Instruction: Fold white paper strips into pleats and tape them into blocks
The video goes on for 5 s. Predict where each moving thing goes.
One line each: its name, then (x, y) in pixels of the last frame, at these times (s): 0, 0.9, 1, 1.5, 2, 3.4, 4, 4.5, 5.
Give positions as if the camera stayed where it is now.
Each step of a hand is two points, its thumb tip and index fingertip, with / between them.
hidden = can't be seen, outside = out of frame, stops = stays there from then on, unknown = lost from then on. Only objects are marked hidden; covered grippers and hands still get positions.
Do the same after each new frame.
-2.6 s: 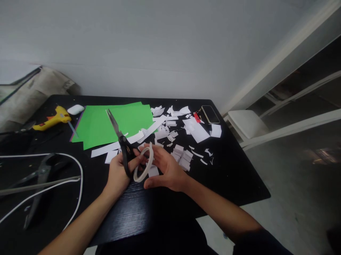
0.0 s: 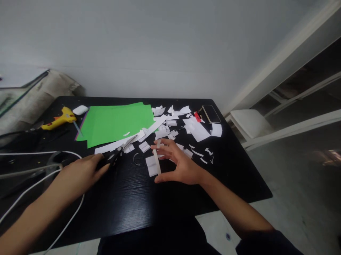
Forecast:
white tape roll: (157, 162) (145, 180) (143, 178) (138, 174) stops
small folded white paper strip: (161, 153) (161, 153) (161, 153) (159, 154) (158, 153) (154, 155) stops
short piece of white tape: hidden (139, 160) (132, 163) (120, 159) (138, 147) (153, 153) (153, 153) (152, 154) hidden
left hand: (110, 164)/(104, 165) (138, 166)/(138, 168) (131, 167)/(129, 170) (129, 171)/(123, 164) (142, 156)/(138, 153) (151, 156)/(151, 160) (151, 157)/(150, 160) (152, 157)/(151, 160) (142, 147)/(140, 153)
right hand: (155, 185)/(155, 143) (139, 207)/(136, 158) (135, 200)/(135, 156) (158, 153)/(155, 145) (161, 152)/(159, 152) (154, 156)/(151, 154) (153, 156)/(151, 155) (152, 156)/(151, 156) (158, 150)/(156, 152)

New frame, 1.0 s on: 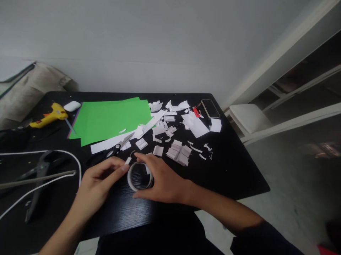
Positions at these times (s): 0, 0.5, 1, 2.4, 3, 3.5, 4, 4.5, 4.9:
small folded white paper strip: (158, 151) (157, 151) (156, 150) (151, 153) (151, 152) (150, 152) (152, 151) (151, 153) (157, 153)
short piece of white tape: (128, 161) (116, 158) (134, 145) (150, 150) (150, 151) (150, 151) hidden hidden hidden
left hand: (127, 166)/(126, 168) (125, 170)/(119, 163) (138, 154)/(134, 151) (148, 153)/(148, 157) (148, 154)/(147, 158) (149, 155)/(148, 158) (138, 145)/(136, 151) (145, 151)/(145, 153) (131, 165)/(128, 161)
right hand: (132, 199)/(131, 154) (156, 150)/(153, 142) (158, 149)/(157, 149) (152, 153)/(148, 152) (150, 154)/(148, 152) (149, 154)/(148, 153) (155, 147)/(153, 150) (154, 148)/(153, 150) (159, 149)/(157, 145)

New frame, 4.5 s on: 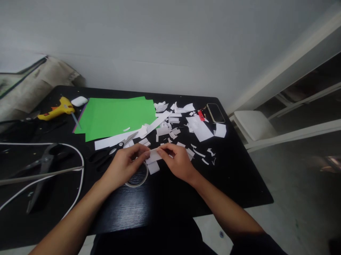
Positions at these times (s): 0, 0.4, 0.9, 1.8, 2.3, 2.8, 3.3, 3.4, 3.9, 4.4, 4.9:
white tape roll: (136, 174) (136, 174) (135, 173) (143, 161) (146, 161) (148, 168) (146, 162) (145, 163) (143, 167) (143, 163) (143, 164)
left hand: (149, 151)/(148, 154) (133, 164)/(131, 160) (129, 161)/(129, 161) (134, 160)/(132, 156) (146, 169)/(144, 171) (149, 163)/(149, 169) (150, 170)/(151, 173) (151, 172)/(151, 175) (151, 177)/(146, 185) (150, 170)/(150, 174) (150, 168)/(150, 175)
right hand: (158, 150)/(156, 151) (161, 150)/(160, 146) (146, 185)/(143, 156) (153, 160)/(154, 153) (147, 177)/(145, 148) (143, 184)/(142, 152) (145, 181)/(144, 158) (145, 182)/(145, 162) (145, 186)/(148, 170) (145, 181)/(146, 160) (143, 186)/(144, 153)

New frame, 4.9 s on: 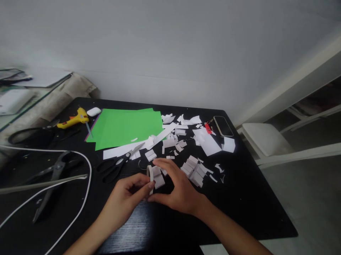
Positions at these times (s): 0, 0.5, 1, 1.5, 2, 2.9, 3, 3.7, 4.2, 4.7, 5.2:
black-handled scissors: (124, 158) (124, 158) (124, 158) (124, 159) (117, 159) (129, 179) (129, 179) (121, 162) (105, 177) stops
white tape roll: (150, 179) (150, 182) (156, 181) (158, 178) (161, 175) (160, 182) (160, 182) (163, 171) (157, 180) (156, 183) (151, 182)
left hand: (156, 183)/(155, 190) (154, 181)/(152, 192) (122, 164)/(122, 161) (116, 168)/(110, 168) (107, 178)/(104, 166) (111, 182)/(113, 181) (110, 183)/(112, 182) (115, 172)/(106, 172) (132, 165)/(129, 165) (157, 164)/(157, 161) (139, 155)/(139, 160)
right hand: (148, 202)/(151, 166) (148, 208)/(148, 175) (151, 203)/(156, 167) (152, 201)/(158, 162) (155, 196)/(161, 159) (155, 202)/(154, 165) (154, 202)/(154, 165) (159, 194)/(168, 155) (153, 204)/(162, 159) (153, 206)/(160, 160) (143, 206)/(154, 154)

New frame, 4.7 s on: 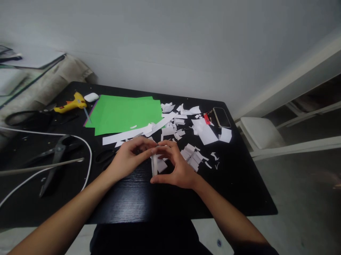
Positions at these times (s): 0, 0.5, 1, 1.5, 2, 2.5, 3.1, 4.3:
white tape roll: (155, 165) (150, 165) (141, 163) stops
small folded white paper strip: hidden (164, 155) (164, 155) (166, 154) (163, 147) (160, 151) stops
short piece of white tape: hidden (140, 139) (137, 135) (146, 140) (161, 154) (160, 149) (159, 149) hidden
left hand: (156, 149)/(156, 147) (139, 140)/(138, 145) (141, 138)/(138, 136) (146, 143)/(144, 145) (162, 164)/(160, 159) (160, 154)/(158, 157) (157, 153)/(155, 157) (158, 153)/(154, 158)
right hand: (151, 185)/(159, 145) (143, 185)/(153, 140) (170, 150)/(163, 146) (168, 153)/(166, 155) (164, 150)/(165, 144) (161, 152)/(163, 149) (160, 152)/(162, 150) (159, 151)/(161, 152)

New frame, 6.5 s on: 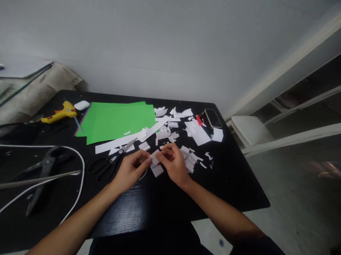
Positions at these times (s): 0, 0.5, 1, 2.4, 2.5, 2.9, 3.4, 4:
right hand: (155, 154)/(161, 151) (156, 157)/(152, 157) (156, 159)/(151, 159) (158, 158)/(152, 160) stops

